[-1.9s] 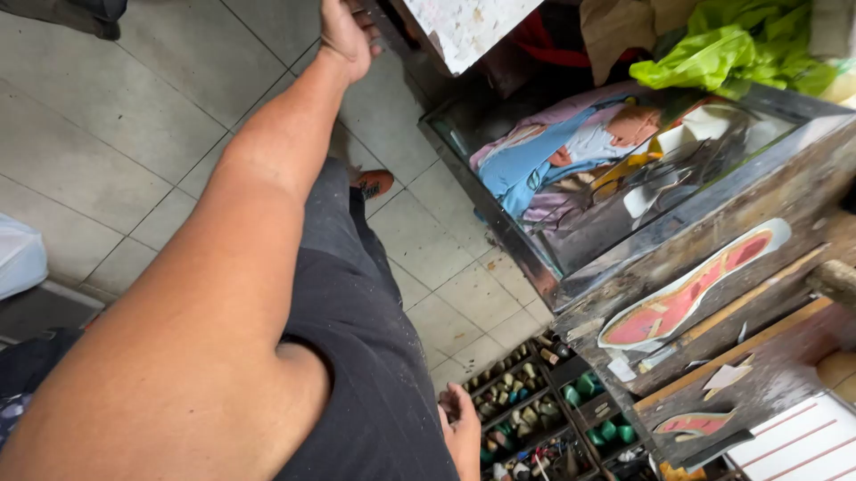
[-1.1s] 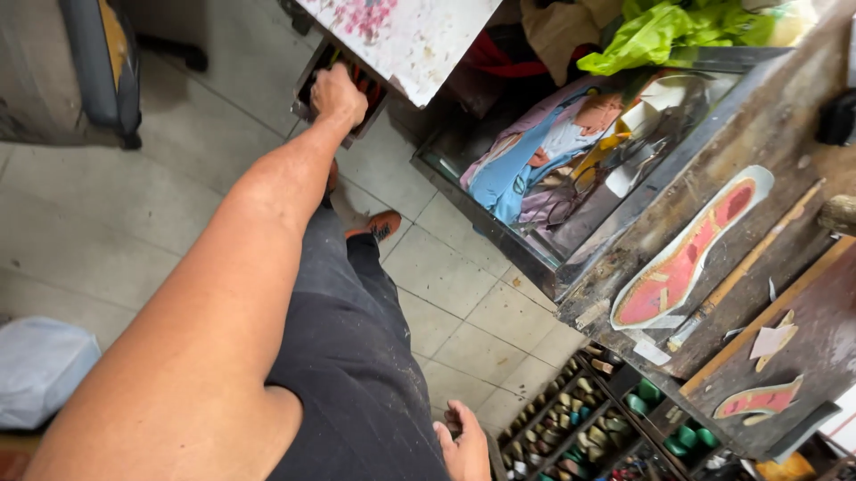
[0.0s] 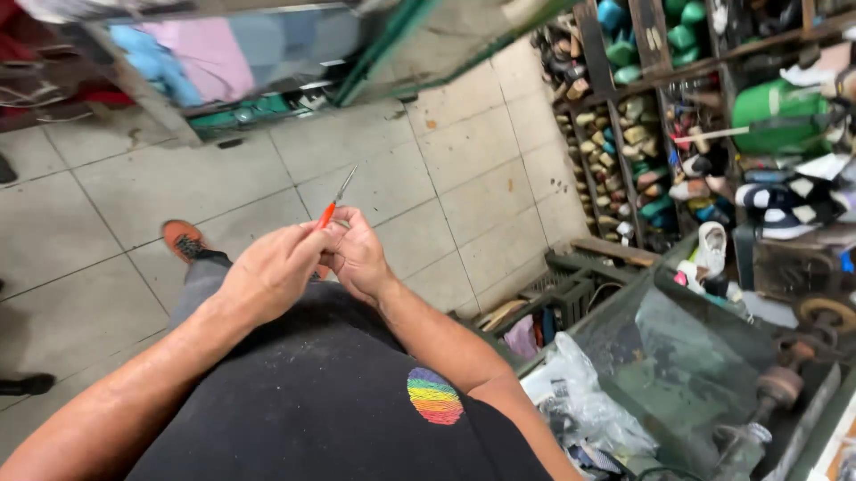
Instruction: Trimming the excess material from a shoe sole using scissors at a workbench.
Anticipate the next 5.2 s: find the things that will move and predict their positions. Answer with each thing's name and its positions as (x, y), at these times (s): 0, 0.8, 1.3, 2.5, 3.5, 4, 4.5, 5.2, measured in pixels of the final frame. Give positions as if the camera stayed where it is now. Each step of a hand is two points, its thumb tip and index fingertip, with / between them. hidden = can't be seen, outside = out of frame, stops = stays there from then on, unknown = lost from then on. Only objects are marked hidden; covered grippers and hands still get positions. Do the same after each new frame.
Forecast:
orange-handled scissors: (332, 210) (512, 225) (576, 123) (495, 75) (417, 139) (438, 112) (430, 77) (404, 91)
pink shoe sole with pale trim: hidden hidden hidden (425, 111) (318, 193) (343, 176) (335, 92) (324, 86)
right hand: (325, 229)/(330, 217) (521, 221)/(502, 217) (560, 122)/(561, 114) (497, 93)/(478, 89) (426, 174)/(405, 148) (447, 145)/(425, 126) (417, 101)/(397, 81) (391, 103)/(374, 99)

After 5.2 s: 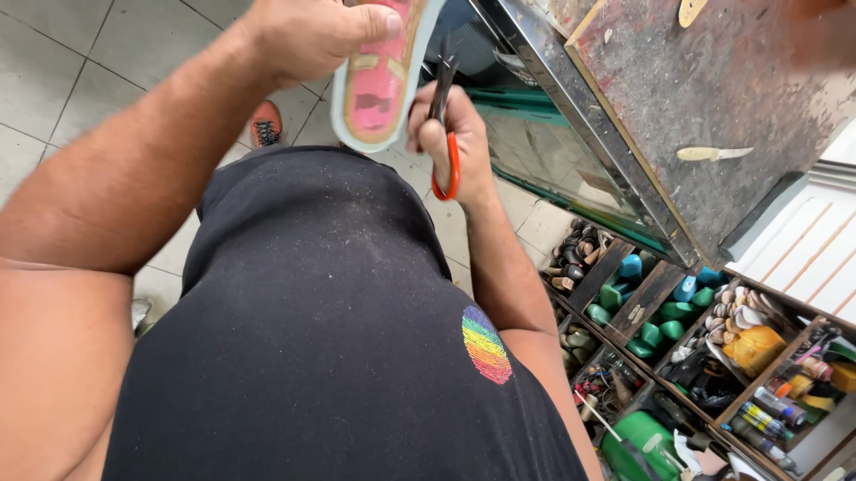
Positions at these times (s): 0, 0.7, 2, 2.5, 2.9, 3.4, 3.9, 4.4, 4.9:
orange-handled scissors: (443, 130) (433, 142) (450, 145) (413, 161) (447, 116) (499, 87) (470, 106) (476, 102) (474, 113)
pink shoe sole with pale trim: (388, 47) (397, 42) (391, 63) (396, 50) (400, 39) (358, 53) (401, 76) (406, 81) (407, 90)
left hand: (396, 24)/(409, 36) (402, 35)/(385, 44) (382, 71)/(356, 67) unknown
right hand: (421, 124)/(414, 106) (408, 149)/(415, 147) (423, 145)/(428, 141) (391, 176)/(392, 153) (403, 102)/(422, 93) (450, 82)/(483, 57) (449, 112)/(447, 90) (451, 103)/(455, 93) (453, 116)/(453, 106)

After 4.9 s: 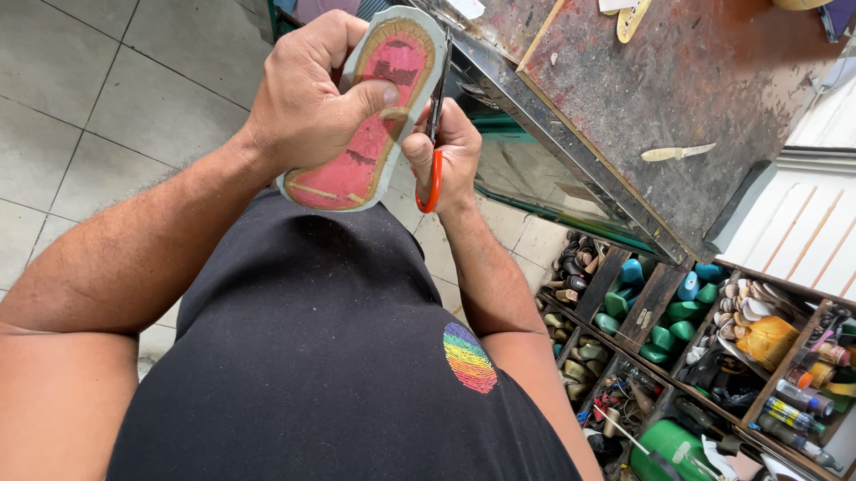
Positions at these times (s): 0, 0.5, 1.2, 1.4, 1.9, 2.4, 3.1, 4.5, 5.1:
orange-handled scissors: (433, 136) (443, 146) (461, 149) (463, 153) (465, 156) (468, 157) (389, 153) (519, 13) (519, 13)
pink shoe sole with pale trim: (368, 123) (360, 132) (344, 151) (343, 152) (340, 157) (335, 162) (348, 121) (324, 32) (319, 64)
left hand: (387, 91)/(378, 67) (387, 104)/(380, 71) (378, 128)/(389, 95) (381, 131)/(387, 99) (376, 139)/(387, 109) (366, 144)/(388, 117) (352, 125)/(354, 110) (314, 10)/(329, 7) (310, 38)/(298, 8)
right hand: (412, 141)/(415, 133) (416, 152)/(422, 137) (434, 179)/(448, 139) (435, 179)/(453, 145) (438, 189)/(458, 153) (441, 198)/(487, 154) (355, 147)/(370, 118) (455, 15)/outside (330, 96)/(346, 57)

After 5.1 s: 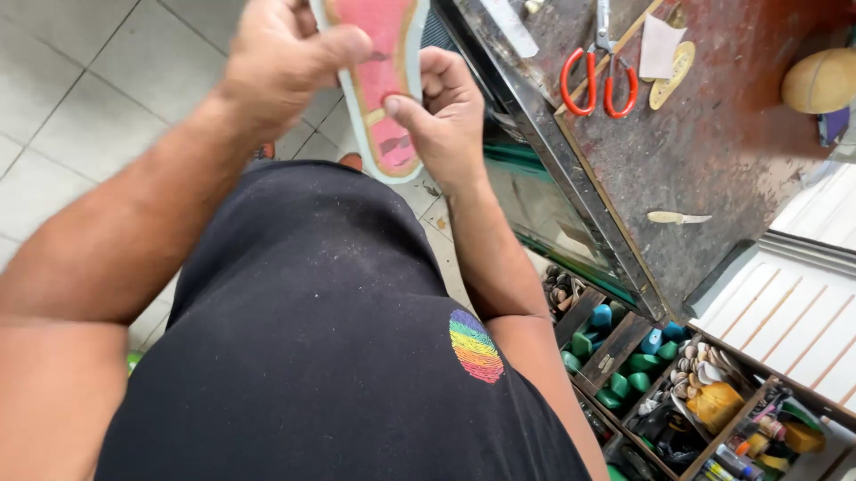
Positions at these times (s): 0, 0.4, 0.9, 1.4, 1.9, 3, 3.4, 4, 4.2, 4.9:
pink shoe sole with pale trim: (379, 67) (362, 86) (394, 122) (385, 133) (382, 119) (382, 126) (395, 133) (407, 139) (408, 127) (391, 104)
left hand: (377, 41)/(372, 10) (374, 69)/(341, 78) (410, 104)/(410, 82) (403, 160)/(384, 133) (390, 96)/(375, 83) (402, 84)/(367, 80) (419, 87)/(394, 83) (437, 109)/(420, 94) (439, 93)/(416, 78) (415, 50)/(402, 56)
right hand: (382, 100)/(405, 66) (507, 95)/(453, 37) (438, 108)/(400, 102) (411, 140)/(414, 171) (423, 136)/(399, 96) (361, 185)/(441, 60) (464, 108)/(405, 96) (477, 98)/(448, 130) (478, 96)/(439, 117) (438, 78)/(405, 100)

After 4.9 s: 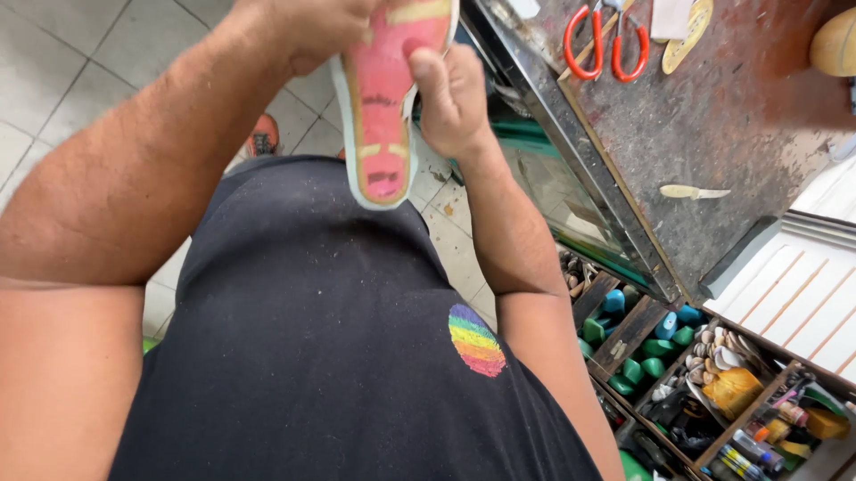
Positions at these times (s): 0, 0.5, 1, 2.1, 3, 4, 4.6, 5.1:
pink shoe sole with pale trim: (388, 80) (377, 36) (391, 37) (401, 55) (404, 92) (397, 82) (402, 95) (409, 90)
left hand: (411, 22)/(399, 30) (388, 54)/(377, 61) (392, 63)/(380, 62) (387, 92)/(358, 91) (397, 149)/(410, 130) (416, 22)/(384, 47) (431, 69)/(386, 82) (435, 54)/(377, 61)
right hand: (433, 48)/(402, 75) (492, 70)/(394, 27) (409, 100)/(434, 48) (456, 85)/(481, 83) (421, 111)/(428, 139) (443, 92)/(422, 83) (429, 118)/(494, 2) (543, 40)/(474, 8)

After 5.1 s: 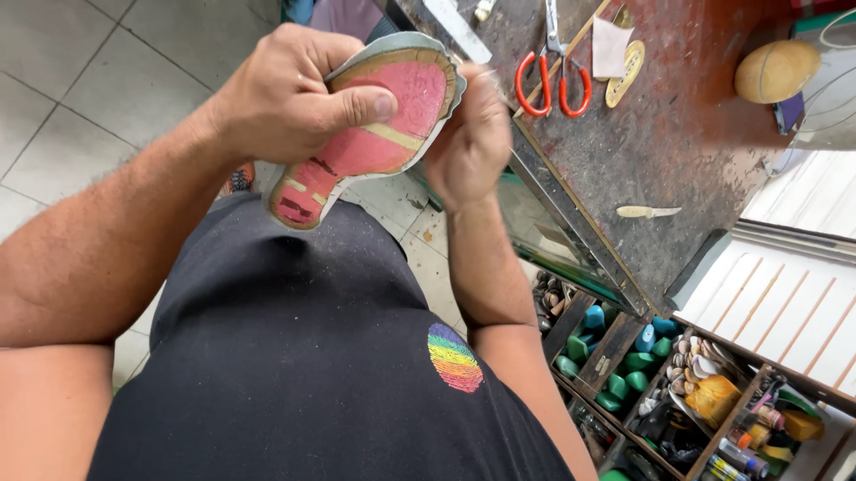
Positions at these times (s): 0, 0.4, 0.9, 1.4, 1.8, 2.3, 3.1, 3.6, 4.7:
pink shoe sole with pale trim: (370, 134) (374, 127) (366, 137) (344, 160) (349, 154) (370, 160) (391, 143) (408, 95) (313, 103)
left hand: (394, 101)/(340, 109) (391, 107)/(327, 113) (369, 134)/(327, 134) (357, 155)/(325, 153) (370, 148)/(321, 142) (380, 152)/(323, 152) (407, 120)/(335, 132) (414, 129)/(331, 100) (337, 120)/(345, 106)
right hand: (488, 88)/(425, 62) (460, 102)/(428, 112) (445, 116)/(415, 143) (428, 131)/(388, 158) (446, 124)/(419, 158) (456, 133)/(424, 166) (473, 118)/(433, 123) (431, 124)/(442, 87) (320, 214)/(361, 43)

